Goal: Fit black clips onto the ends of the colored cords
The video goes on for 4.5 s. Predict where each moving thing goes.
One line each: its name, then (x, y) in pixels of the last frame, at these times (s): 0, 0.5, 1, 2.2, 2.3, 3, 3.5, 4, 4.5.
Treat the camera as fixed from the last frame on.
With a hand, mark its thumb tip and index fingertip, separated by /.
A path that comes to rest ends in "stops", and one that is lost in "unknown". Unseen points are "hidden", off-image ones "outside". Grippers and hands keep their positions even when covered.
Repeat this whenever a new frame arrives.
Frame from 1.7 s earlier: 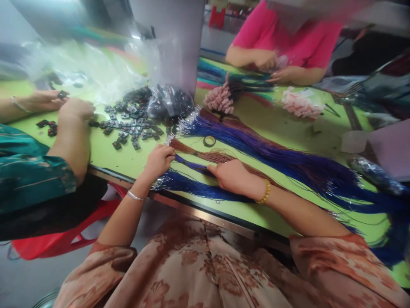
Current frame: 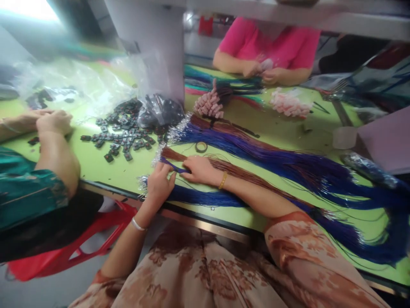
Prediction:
blue-purple cord bundle with silver tips: (240, 186) (243, 187) (243, 188) (246, 188) (246, 188) (247, 190) (249, 190) (245, 187) (245, 187)
thin black tie: (214, 141) (169, 167) (172, 167) hidden hidden hidden hidden hidden hidden
left hand: (174, 172)/(173, 170) (179, 171)/(178, 163) (181, 166)/(180, 162) (179, 166)/(181, 166) (178, 165)/(178, 163) (185, 161)/(185, 161) (178, 164)/(179, 167) (174, 175)/(179, 170) (175, 186)/(179, 185)
right hand: (181, 175)/(185, 170) (183, 165)/(183, 163) (185, 165)/(183, 164) (183, 164)/(184, 167) (184, 163)/(185, 168) (184, 158)/(190, 166) (186, 160)/(196, 165) (182, 168)/(182, 167) (183, 176)/(183, 170)

